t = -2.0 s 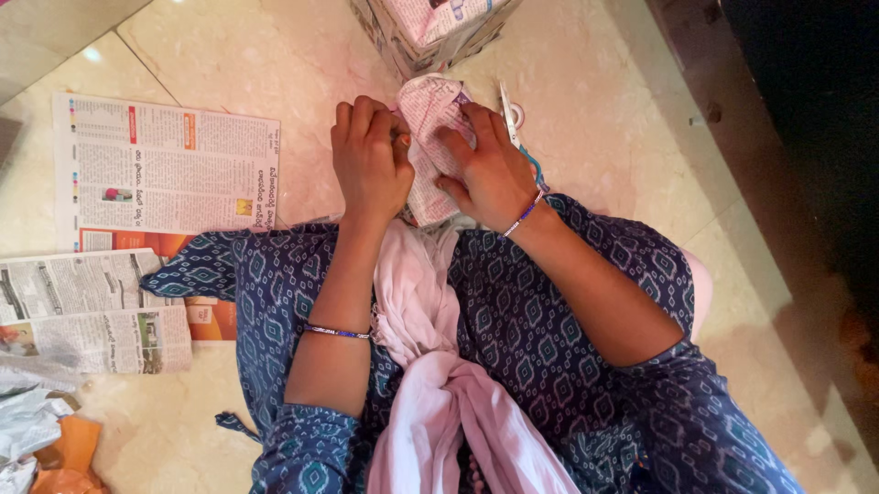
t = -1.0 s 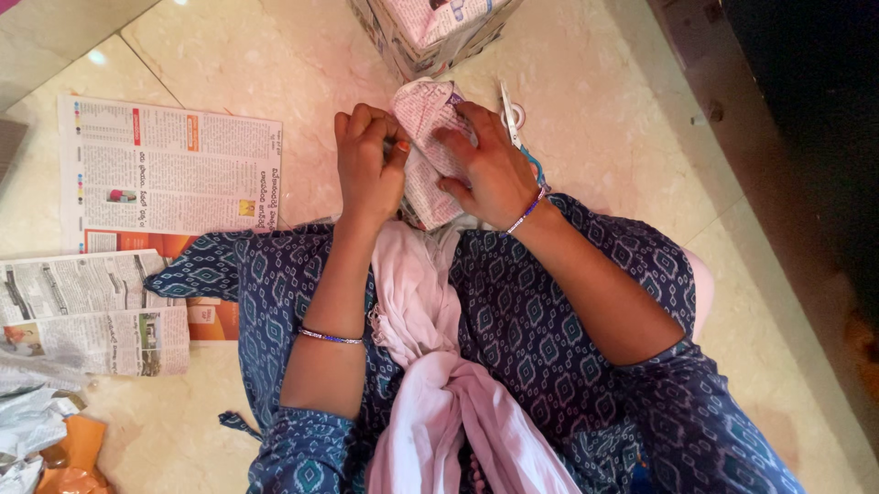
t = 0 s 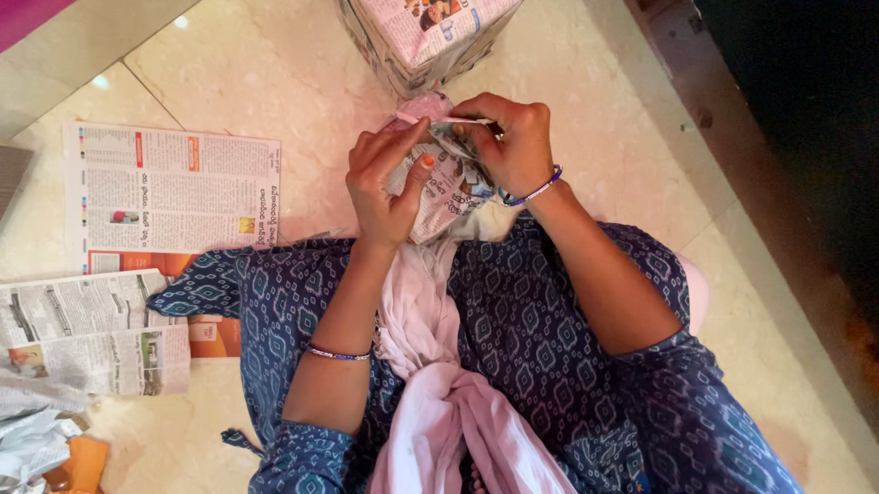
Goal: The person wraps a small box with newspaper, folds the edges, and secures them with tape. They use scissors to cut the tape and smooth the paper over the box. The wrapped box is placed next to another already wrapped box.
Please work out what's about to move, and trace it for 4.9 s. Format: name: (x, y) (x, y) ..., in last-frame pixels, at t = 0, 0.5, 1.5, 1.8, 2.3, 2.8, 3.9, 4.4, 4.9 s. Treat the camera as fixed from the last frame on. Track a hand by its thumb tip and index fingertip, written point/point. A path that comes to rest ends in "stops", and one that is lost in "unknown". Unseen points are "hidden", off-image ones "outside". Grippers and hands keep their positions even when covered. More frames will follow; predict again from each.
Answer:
small newspaper-wrapped box: (437, 178) (435, 165) (440, 163) (440, 159) (441, 165) (440, 154) (445, 148) (459, 145) (463, 151)
left hand: (437, 155)/(425, 121) (413, 159)/(362, 110) (407, 137)/(413, 59) (422, 132)/(430, 63) (404, 95)/(419, 66) (388, 91)/(409, 56) (395, 100)/(419, 62) (464, 104)/(465, 50) (453, 94)/(456, 85)
right hand: (472, 123)/(457, 110) (494, 82)/(497, 61) (503, 115)/(485, 86) (507, 93)/(487, 80) (498, 124)/(497, 110) (492, 133)/(493, 126) (492, 97)/(506, 103) (492, 104)/(489, 79) (514, 128)/(509, 107)

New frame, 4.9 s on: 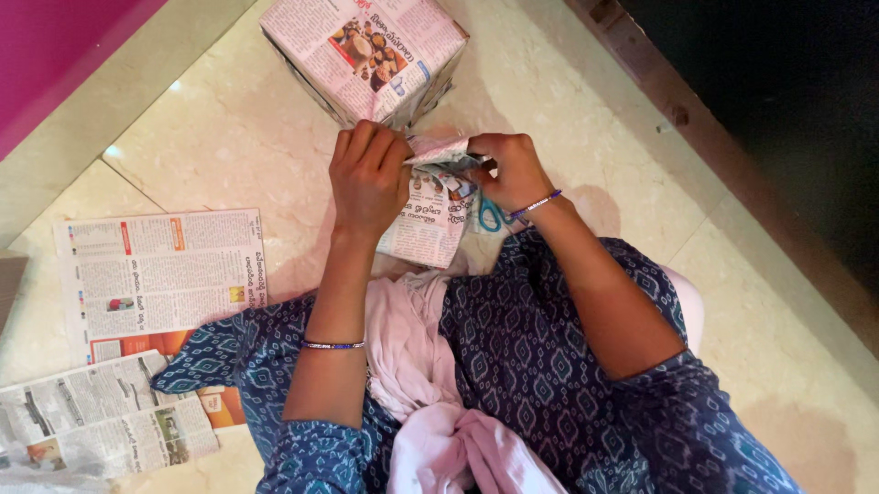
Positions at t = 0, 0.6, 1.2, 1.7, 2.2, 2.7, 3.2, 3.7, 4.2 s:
small newspaper-wrapped box: (427, 206) (421, 208) (421, 212) (415, 214) (411, 219) (415, 216) (414, 217) (410, 228) (404, 234)
left hand: (406, 158)/(406, 152) (380, 153)/(383, 144) (390, 168)/(410, 146) (389, 152)/(401, 138) (381, 156)/(400, 143) (383, 163)/(404, 147) (382, 157)/(401, 145) (382, 167)/(400, 154) (377, 183)/(398, 171)
right hand: (476, 174)/(467, 155) (462, 196)/(440, 176) (421, 242)/(403, 171) (442, 240)/(414, 165) (432, 252)/(402, 179) (429, 236)/(399, 181) (442, 223)/(433, 174) (434, 226)/(414, 195) (434, 250)/(419, 208)

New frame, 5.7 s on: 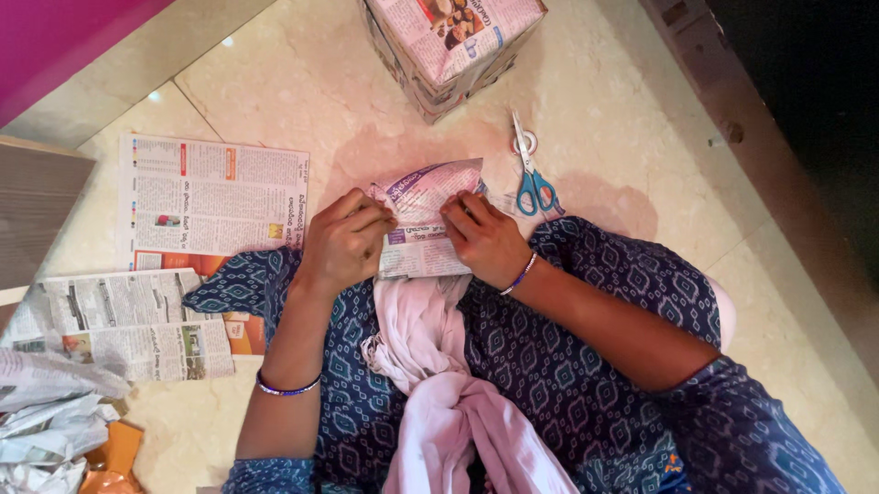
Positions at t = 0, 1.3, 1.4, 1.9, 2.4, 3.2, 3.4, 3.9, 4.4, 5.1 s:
small newspaper-wrapped box: (426, 222) (420, 230) (420, 228) (422, 229) (431, 215) (430, 215) (431, 219) (431, 215) (428, 172) (437, 169)
left hand: (379, 230)/(393, 224) (376, 203)/(379, 205) (374, 205)/(378, 207) (375, 201)/(377, 215) (392, 214)/(388, 207) (402, 213)/(379, 179) (396, 200)/(389, 209) (388, 207)/(385, 201) (424, 222)/(393, 166) (447, 233)/(438, 153)
right hand: (456, 235)/(449, 211) (458, 241)/(446, 222) (462, 243)/(448, 223) (463, 246)/(456, 234) (454, 231)/(464, 215) (441, 230)/(428, 208) (456, 242)/(445, 218) (473, 260)/(452, 216) (488, 204)/(452, 165) (481, 208)/(451, 168)

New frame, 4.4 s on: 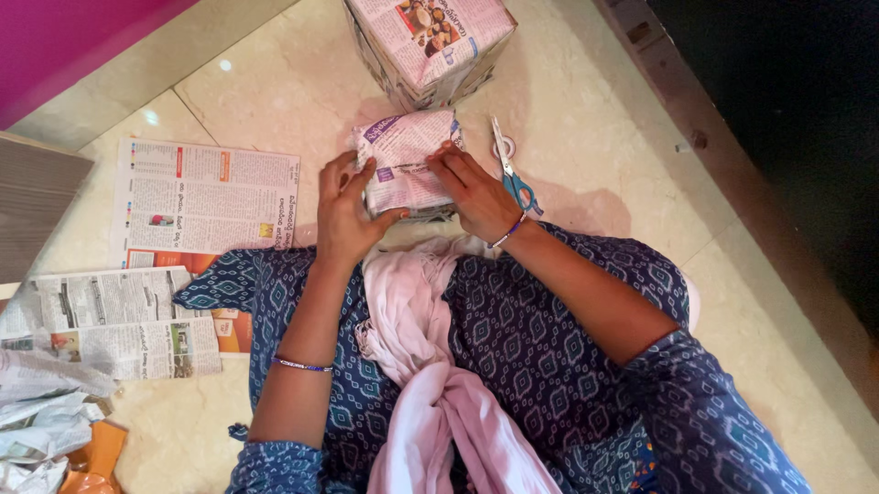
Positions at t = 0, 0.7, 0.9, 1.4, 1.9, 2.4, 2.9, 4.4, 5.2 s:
small newspaper-wrapped box: (408, 166) (417, 164) (415, 160) (420, 156) (426, 158) (417, 160) (405, 163) (412, 166) (414, 166)
blue-handled scissors: (508, 172) (508, 172) (508, 172) (508, 172) (511, 150) (516, 153) (456, 185) (474, 155) (447, 194)
small red and white tape roll: (504, 148) (504, 148) (504, 148) (504, 148) (504, 148) (482, 136) (428, 168) (434, 188) (434, 233)
left hand: (405, 214)/(373, 160) (428, 226)/(417, 148) (422, 219)/(425, 150) (425, 212)/(422, 154) (430, 211)/(424, 153) (449, 210)/(406, 141) (442, 181)/(411, 160) (426, 194)/(416, 185) (403, 199)/(396, 160)
right hand: (467, 199)/(430, 160) (460, 204)/(430, 164) (456, 197)/(430, 161) (458, 198)/(443, 165) (507, 175)/(523, 158) (518, 169)/(518, 159) (461, 198)/(458, 182) (442, 169)/(449, 161) (433, 209)/(437, 210)

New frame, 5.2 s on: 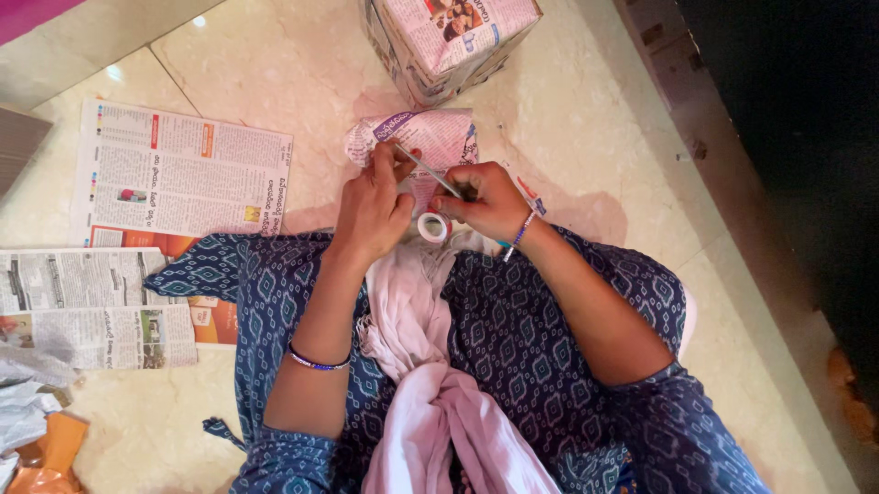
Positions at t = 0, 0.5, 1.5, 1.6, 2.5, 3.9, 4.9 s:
small newspaper-wrapped box: (419, 158) (418, 161) (416, 159) (416, 159) (410, 156) (421, 160) (436, 165)
blue-handled scissors: (450, 189) (448, 174) (442, 158) (442, 158) (439, 154) (513, 155) (461, 187)
small red and white tape roll: (433, 228) (422, 212) (423, 197) (422, 198) (425, 192) (418, 192) (439, 213)
left hand: (405, 192)/(400, 150) (415, 209)/(417, 192) (428, 216)/(416, 167) (436, 220)/(415, 190) (430, 201)/(418, 212) (421, 195)/(420, 194) (434, 164)/(440, 177)
right hand: (435, 204)/(439, 205) (433, 187)/(445, 190) (428, 159)/(444, 161) (427, 160)/(442, 161) (422, 159)/(428, 130) (505, 178)/(497, 123) (508, 205)/(515, 193)

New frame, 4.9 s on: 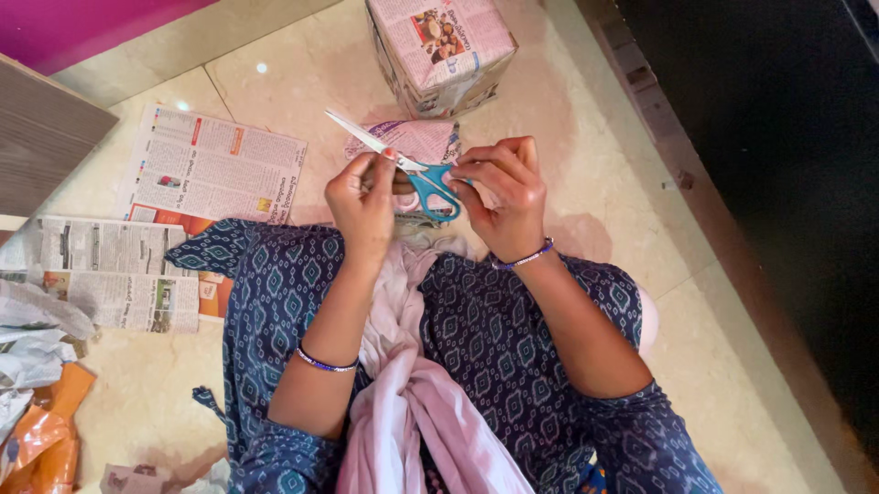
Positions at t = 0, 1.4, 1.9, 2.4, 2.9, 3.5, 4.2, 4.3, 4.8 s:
blue-handled scissors: (409, 166) (468, 202) (457, 194) (455, 194) (455, 196) (503, 147) (492, 159) (500, 154) (472, 175)
small red and white tape roll: (402, 200) (396, 191) (400, 186) (400, 189) (398, 193) (438, 213) (446, 235) (443, 234) (444, 241)
left hand: (392, 150)/(401, 165) (386, 185)/(391, 196) (391, 181)/(398, 189) (398, 177)/(399, 194) (397, 179)/(396, 196) (437, 225)/(432, 223) (452, 257)/(441, 242) (449, 256)/(437, 242) (451, 269)/(443, 251)
right hand: (453, 187)/(454, 172) (488, 195)/(489, 223) (480, 184)/(480, 219) (476, 189)/(455, 212) (476, 195)/(491, 220) (473, 203)/(477, 185) (475, 217)/(479, 199) (479, 213)/(484, 195) (461, 233)/(464, 211)

